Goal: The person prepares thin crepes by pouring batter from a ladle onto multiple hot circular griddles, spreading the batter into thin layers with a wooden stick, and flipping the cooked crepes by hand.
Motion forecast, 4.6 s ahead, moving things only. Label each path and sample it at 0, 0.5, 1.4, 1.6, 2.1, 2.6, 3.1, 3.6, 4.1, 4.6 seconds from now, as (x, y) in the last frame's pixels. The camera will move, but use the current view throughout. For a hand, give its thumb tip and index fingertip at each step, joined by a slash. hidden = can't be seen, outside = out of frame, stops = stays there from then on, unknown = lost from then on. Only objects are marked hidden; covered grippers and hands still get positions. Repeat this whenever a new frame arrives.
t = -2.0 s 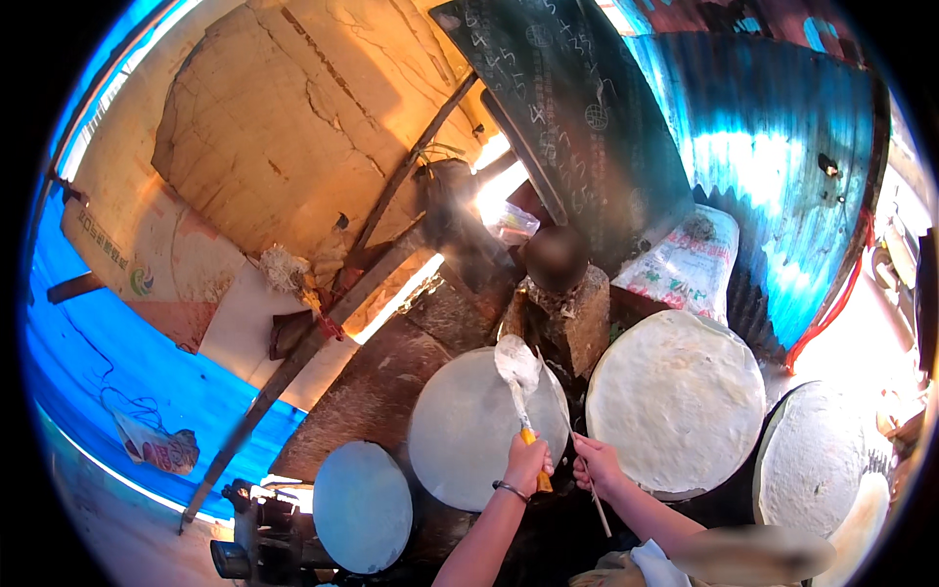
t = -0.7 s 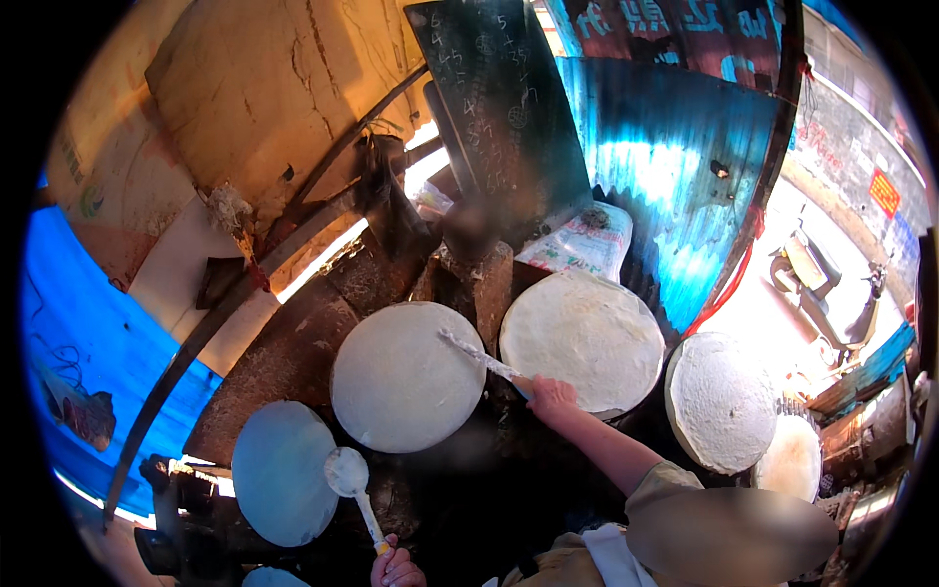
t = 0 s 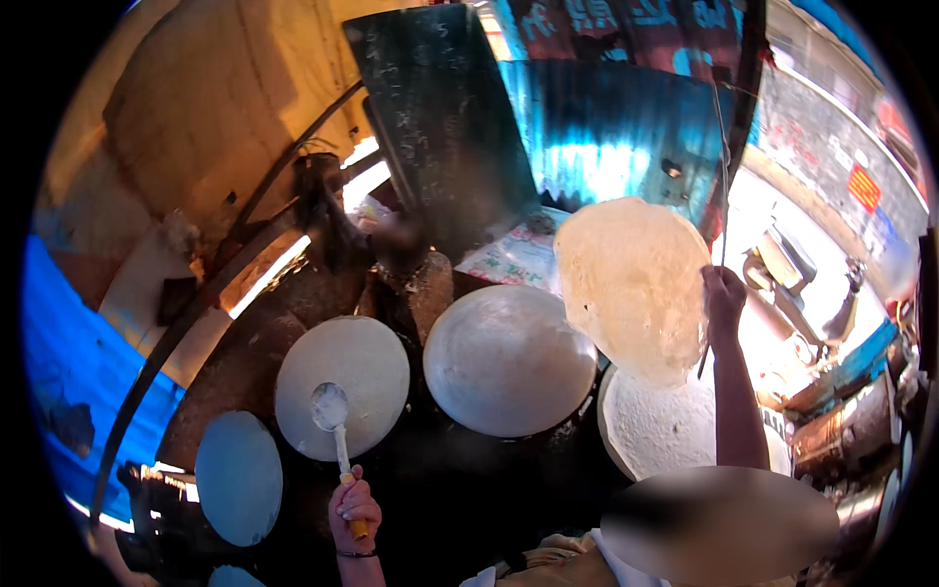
metal ladle with yellow handle: (340, 440) (449, 426) outside outside outside outside outside hidden hidden outside
flat wooden spreading stick: (723, 235) (824, 482) (635, 430) (528, 530) outside outside outside outside outside outside
large thin crepe: (634, 291) (771, 439) hidden hidden hidden hidden hidden hidden hidden hidden
left hand: (350, 481)/(356, 465) (432, 480)/(447, 473) outside outside outside outside outside unknown
right hand: (713, 268)/(709, 279) (811, 474)/(808, 477) (663, 479)/(649, 468) (594, 549)/(575, 544) outside outside outside outside outside outside

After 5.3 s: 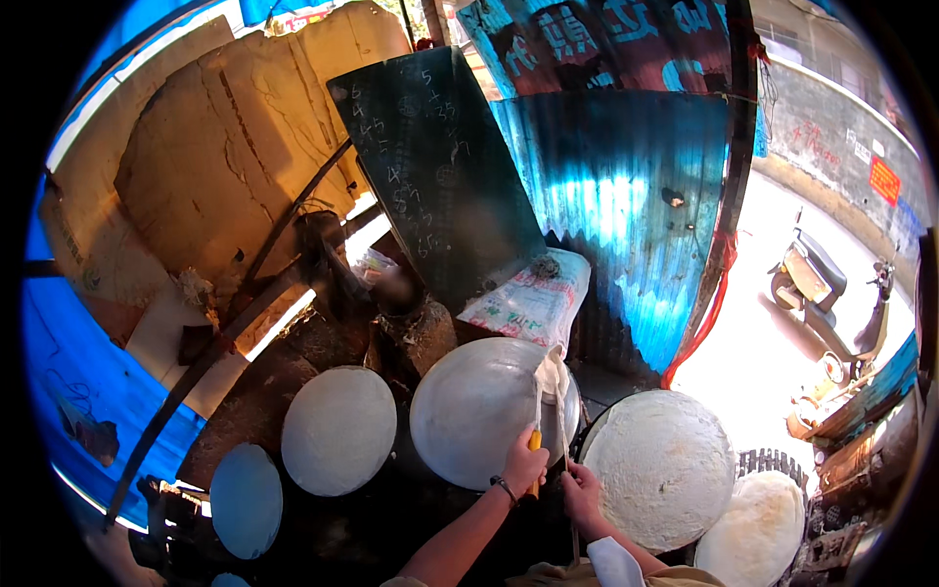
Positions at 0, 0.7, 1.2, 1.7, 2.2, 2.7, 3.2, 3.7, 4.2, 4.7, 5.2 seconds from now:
metal ladle with yellow handle: (538, 408) (494, 369) (436, 393) (395, 442) (401, 439) (350, 475) (373, 464) (387, 472) (375, 512) (359, 569) (376, 549)
flat wooden spreading stick: (565, 448) (534, 434) (533, 401) (508, 400) (503, 400) (514, 414) (496, 382) (483, 437) (499, 454) (504, 493) (565, 465)
left hand: (544, 453)/(536, 426) (483, 416)/(484, 395) (447, 448)/(439, 426) (424, 503)/(414, 489) (419, 505)/(417, 486) (385, 523)/(382, 501) (408, 526)/(399, 501) (428, 529)/(413, 505) (411, 564)/(403, 540) outside outside/(402, 580)
right hand: (564, 473)/(566, 462) (532, 440)/(530, 435) (532, 419)/(532, 415) (534, 415)/(533, 413) (542, 405)/(541, 405) (558, 406)/(552, 405) (538, 396)/(532, 394) (532, 423)/(528, 422) (542, 462)/(536, 458) (511, 518)/(507, 523) (566, 501)/(564, 491)

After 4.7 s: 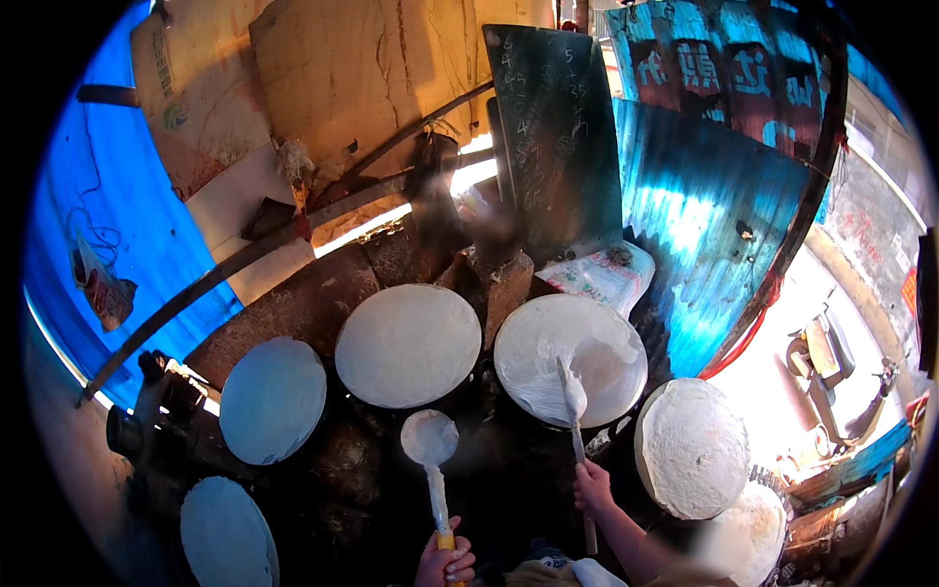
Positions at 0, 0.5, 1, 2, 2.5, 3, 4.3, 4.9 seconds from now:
metal ladle with yellow handle: (436, 487) (462, 465) (489, 445) (519, 439) (509, 436) (572, 361) (491, 418) (491, 458)
flat wooden spreading stick: (577, 437) (628, 426) (640, 378) (620, 412) (591, 428) (589, 418) (551, 373) (649, 421)
left hand: (462, 547)/(458, 518) (475, 531)/(477, 505) (493, 504)/(500, 482) (522, 491)/(529, 475) (514, 490)/(522, 472) (582, 418)/(574, 403) (486, 473)/(503, 460) (480, 515)/(498, 504)
right hand: (575, 464)/(572, 467) (622, 459)/(620, 451) (640, 390)/(639, 390) (612, 429)/(610, 422) (604, 462)/(599, 454) (621, 456)/(610, 448) (582, 385)/(574, 383) (647, 454)/(654, 455)

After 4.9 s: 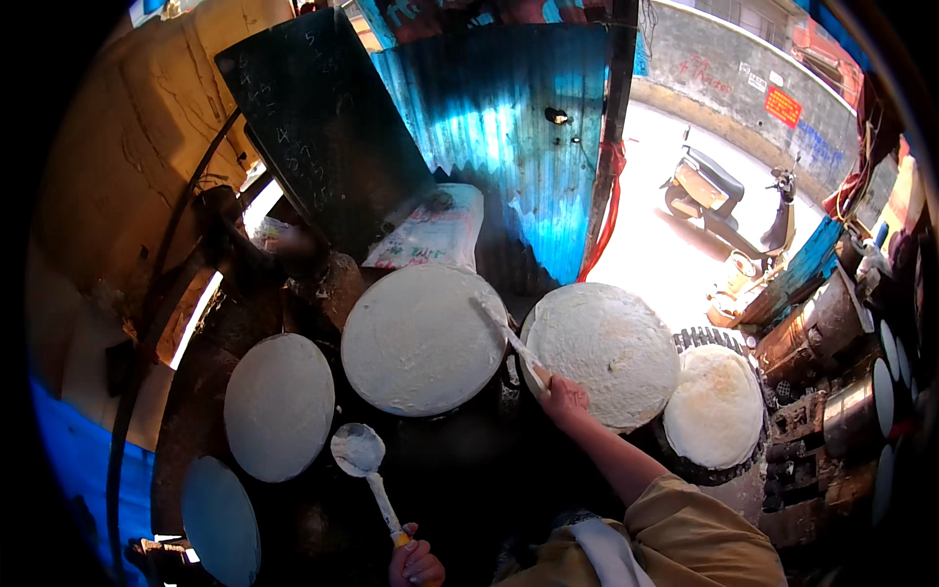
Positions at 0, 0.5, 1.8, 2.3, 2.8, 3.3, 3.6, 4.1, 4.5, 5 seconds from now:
metal ladle with yellow handle: (379, 492) (465, 450) outside outside hidden hidden outside (567, 564) (653, 355) (611, 329)
flat wooden spreading stick: (525, 357) (780, 365) (547, 519) outside hidden outside outside (593, 485) (667, 376) (690, 378)
large thin crepe: (602, 355) (701, 355) (711, 397) stops
left hand: (407, 546)/(413, 529) (482, 509)/(495, 489) outside outside unknown
right hand: (543, 390)/(552, 385) (763, 372)/(763, 380) (578, 531)/(581, 531) outside unknown

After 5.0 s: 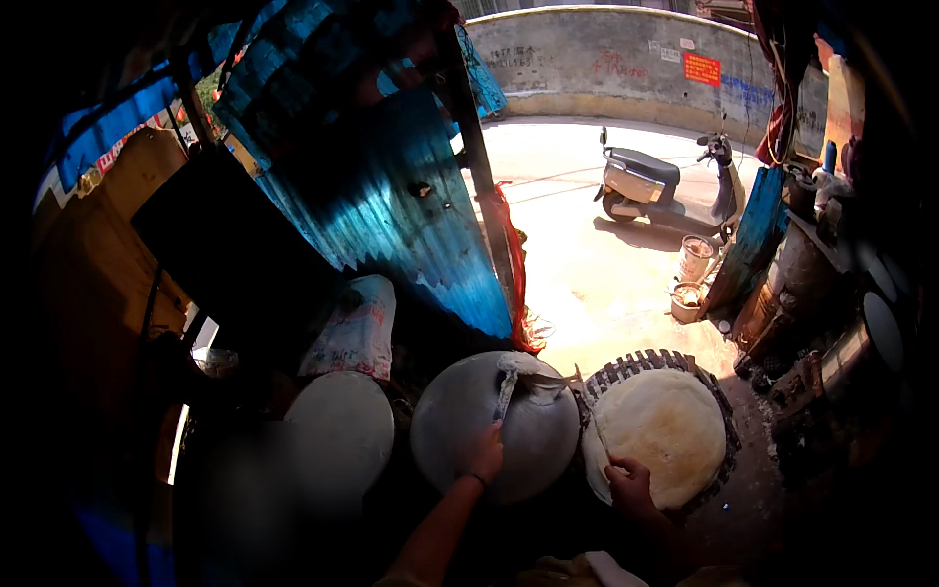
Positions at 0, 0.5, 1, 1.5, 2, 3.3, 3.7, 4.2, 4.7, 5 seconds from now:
metal ladle with yellow handle: (503, 399) (460, 392) (429, 455) (403, 472) (380, 507) (363, 510) (404, 515) outside outside outside
flat wooden spreading stick: (597, 431) (539, 421) (498, 424) (514, 391) (507, 436) (487, 422) (521, 399) (442, 500) (473, 511) (551, 472)
left hand: (497, 441)/(499, 425) (484, 439)/(483, 430) (442, 503)/(440, 489) (453, 540)/(440, 518) (433, 555)/(435, 552) (439, 564)/(434, 553) (451, 573)/(450, 558) outside outside outside
right hand: (598, 466)/(597, 460) (539, 442)/(539, 437) (532, 448)/(531, 441) (536, 419)/(534, 416) (546, 428)/(541, 428) (535, 424)/(530, 422) (560, 416)/(554, 413) (465, 528)/(459, 528) (498, 534)/(497, 539) (560, 504)/(559, 517)

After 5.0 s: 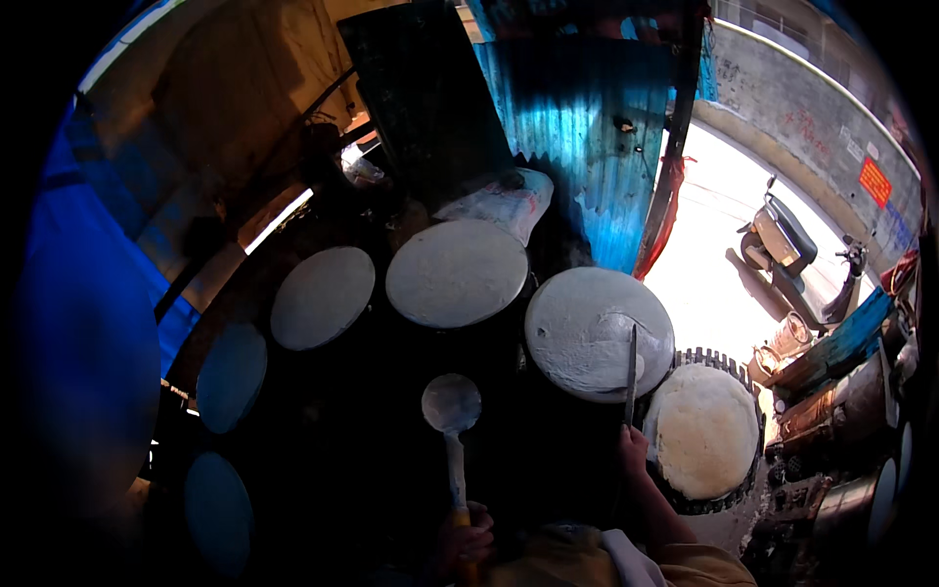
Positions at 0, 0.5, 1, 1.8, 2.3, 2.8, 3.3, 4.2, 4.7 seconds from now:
metal ladle with yellow handle: (455, 458) (518, 413) (526, 401) (583, 347) (590, 375) (554, 344) (485, 449) (590, 398) (390, 452)
flat wooden spreading stick: (631, 396) (610, 421) (670, 366) (622, 373) (596, 386) (588, 402) (685, 386) (652, 402) (618, 361)
left hand: (483, 529)/(488, 506) (512, 486)/(525, 469) (523, 468)/(535, 455) (574, 419)/(580, 407) (613, 407)/(616, 408) (560, 405)/(575, 391) (496, 506)/(509, 498) (583, 448)/(598, 439) (409, 494)/(400, 501)
right hand: (620, 429)/(611, 441) (629, 454)/(629, 443) (656, 384)/(657, 377) (635, 398)/(629, 393) (609, 420)/(601, 411) (602, 422)/(599, 409) (679, 396)/(682, 388) (651, 463)/(655, 447) (643, 400)/(645, 384)

